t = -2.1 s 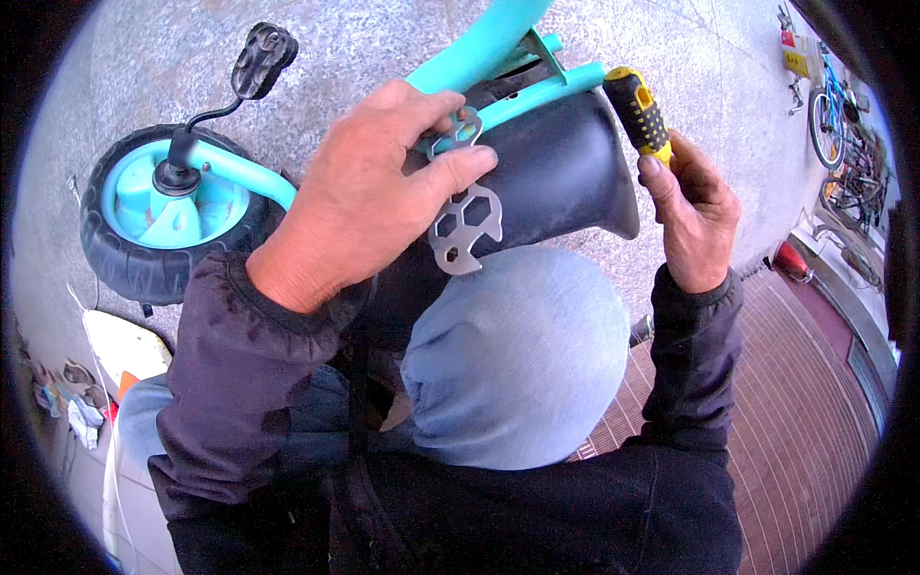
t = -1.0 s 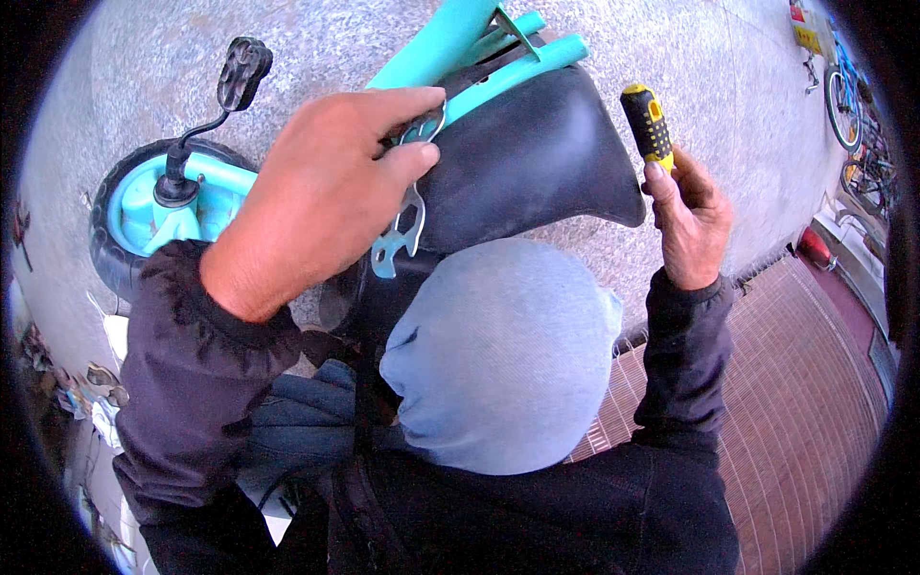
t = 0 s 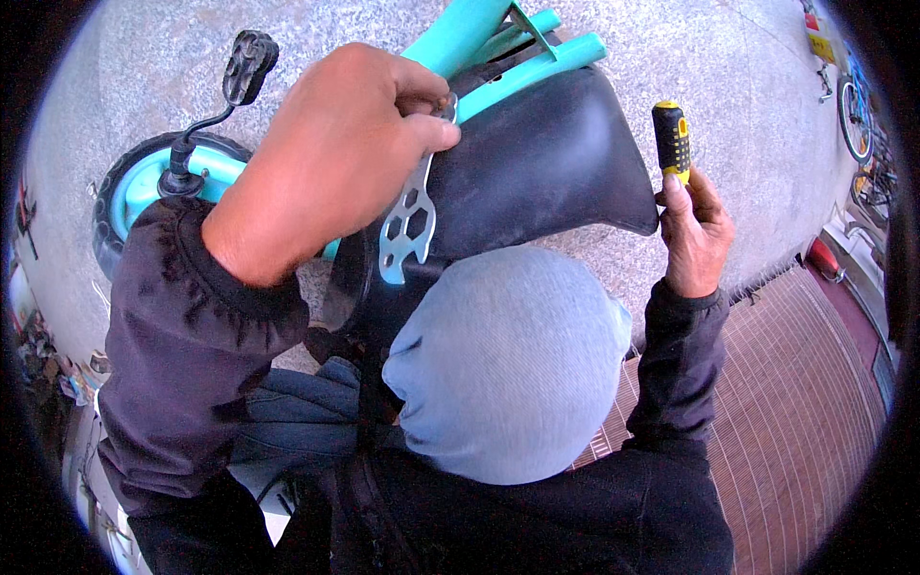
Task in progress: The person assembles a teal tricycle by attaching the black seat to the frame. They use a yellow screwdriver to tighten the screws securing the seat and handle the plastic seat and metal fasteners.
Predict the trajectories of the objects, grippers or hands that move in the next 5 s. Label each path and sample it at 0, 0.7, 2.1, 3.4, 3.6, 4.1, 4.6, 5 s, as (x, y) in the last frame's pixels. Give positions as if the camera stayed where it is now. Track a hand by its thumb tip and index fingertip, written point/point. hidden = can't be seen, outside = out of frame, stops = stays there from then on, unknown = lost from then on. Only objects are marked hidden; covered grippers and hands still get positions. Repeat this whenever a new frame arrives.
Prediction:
teal tricycle with black seat: (446, 187) (446, 187) (431, 178) (226, 264) (163, 274) hidden hidden (136, 262)
yellow and black screwdriver: (676, 174) (672, 170) (642, 197) (708, 84) outside hidden hidden hidden
flat metal multi-hole wrench: (414, 194) (403, 188) (404, 172) (163, 199) (126, 209) hidden (56, 311) (113, 318)
left hand: (435, 137)/(425, 103) (431, 144)/(429, 101) (435, 121)/(428, 99) (333, 96)/(318, 64) (163, 92)/(208, 41) unknown
right hand: (671, 180)/(676, 163) (668, 178)/(674, 162) (653, 163)/(642, 170) outside/(709, 29) unknown

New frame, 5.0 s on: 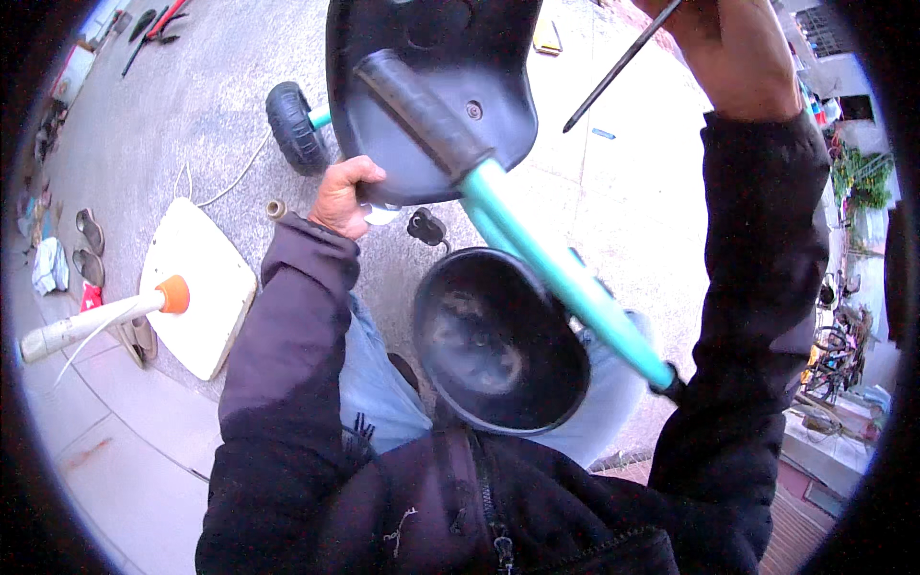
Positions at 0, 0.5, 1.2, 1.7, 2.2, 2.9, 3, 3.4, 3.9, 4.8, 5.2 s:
yellow and black screwdriver: (650, 32) (618, 63) (548, 76) (541, 72) (529, 80) (543, 99) (543, 100) (555, 95) (511, 64) (505, 55) (505, 66)
flat metal multi-hole wrench: (377, 213) (384, 218) (388, 207) (392, 205) (385, 205) (386, 204) (387, 204) (387, 205) (389, 204) (396, 210) (396, 210)
left hand: (395, 164)/(414, 148) (373, 166)/(394, 152) (397, 163)/(407, 159) (397, 169)/(415, 153) (396, 162)/(404, 159) (393, 164)/(399, 164) (393, 163)/(399, 164) (396, 162)/(403, 161) (395, 162)/(404, 158) (404, 175)/(421, 155) (404, 176)/(421, 159)

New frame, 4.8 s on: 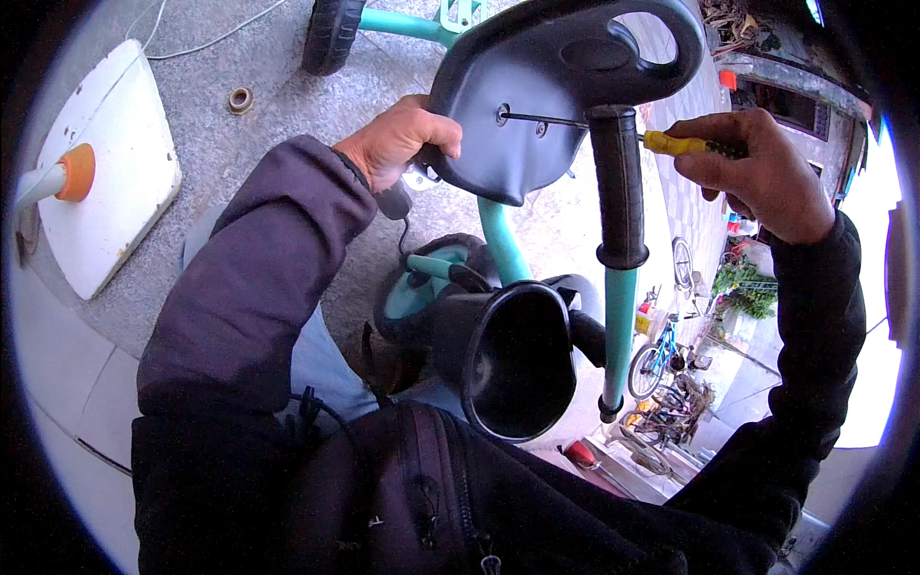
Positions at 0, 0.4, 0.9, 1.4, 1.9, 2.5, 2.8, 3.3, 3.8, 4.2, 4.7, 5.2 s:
right hand: (682, 157)/(681, 135) (682, 168)/(676, 150) (675, 172)/(673, 160) (687, 174)/(680, 146) (708, 106)/(692, 131) (714, 117)/(706, 128) (695, 149)/(708, 144) (702, 134)/(711, 138) (700, 157)/(704, 148) (708, 141)/(699, 150) (711, 131)/(708, 146) (716, 140)/(709, 153)

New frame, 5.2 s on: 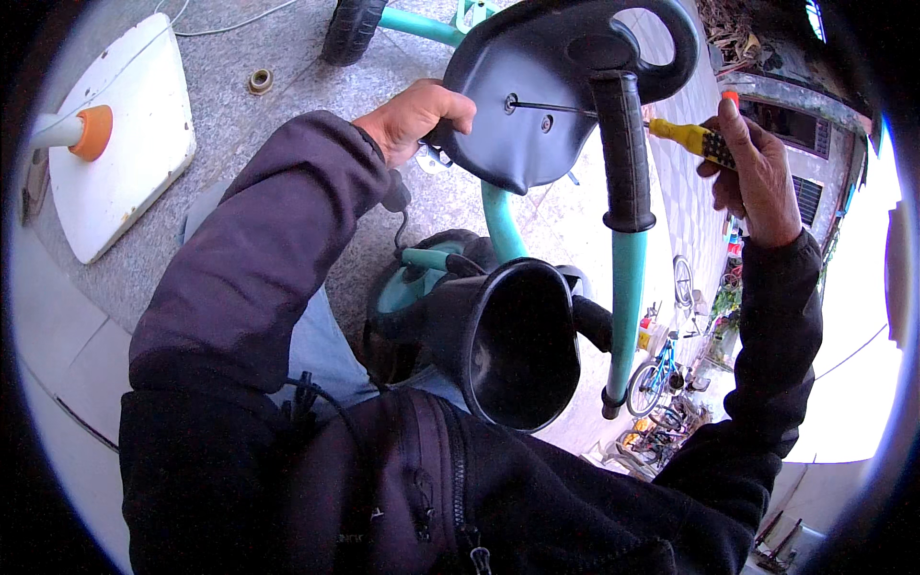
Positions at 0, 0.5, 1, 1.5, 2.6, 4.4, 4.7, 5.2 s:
right hand: (712, 119)/(707, 136) (720, 115)/(707, 122) (707, 132)/(708, 134) (711, 114)/(712, 123) (711, 112)/(722, 100) (715, 133)/(718, 106) (725, 122)/(720, 114) (719, 115)/(727, 98)

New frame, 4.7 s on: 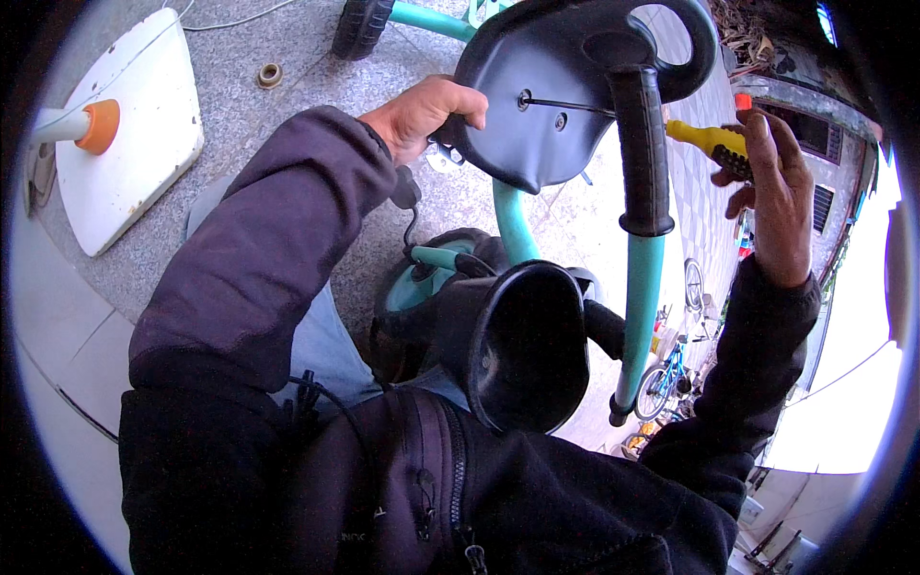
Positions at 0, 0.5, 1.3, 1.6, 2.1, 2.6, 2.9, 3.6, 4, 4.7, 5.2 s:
yellow and black screwdriver: (674, 129) (675, 118) (676, 110) (678, 109) (677, 114) (681, 122) (681, 122) (683, 130) (683, 141) stops
left hand: (479, 118)/(488, 120) (480, 119)/(485, 121) (468, 85)/(480, 102) (476, 89)/(487, 101) (471, 93)/(484, 105) (484, 96)/(498, 102) (476, 97)/(492, 101) (481, 109)/(494, 110) (483, 101)/(494, 111) (481, 95)/(495, 106) (483, 104)/(494, 105)
right hand: (745, 125)/(739, 116) (739, 118)/(746, 100) (731, 98)/(735, 103) (733, 93)/(738, 101) (731, 107)/(745, 106) (736, 117)/(742, 108) (732, 120)/(738, 114) (724, 134)/(729, 146) (725, 140)/(725, 164) (720, 130)/(725, 157) (729, 126)/(726, 135)

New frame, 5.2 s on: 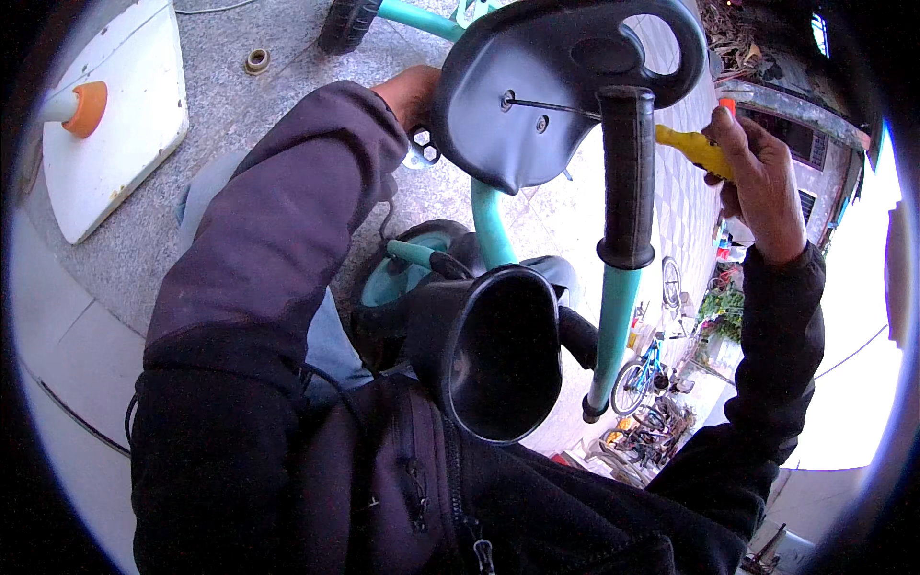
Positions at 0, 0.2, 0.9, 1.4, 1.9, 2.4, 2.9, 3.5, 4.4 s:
right hand: (711, 121)/(708, 131) (702, 136)/(711, 130) (704, 135)/(723, 116) (700, 145)/(716, 125) (695, 148)/(703, 125) (699, 123)/(709, 161) (712, 130)/(719, 137) (714, 122)/(718, 135) (704, 142)/(717, 146)

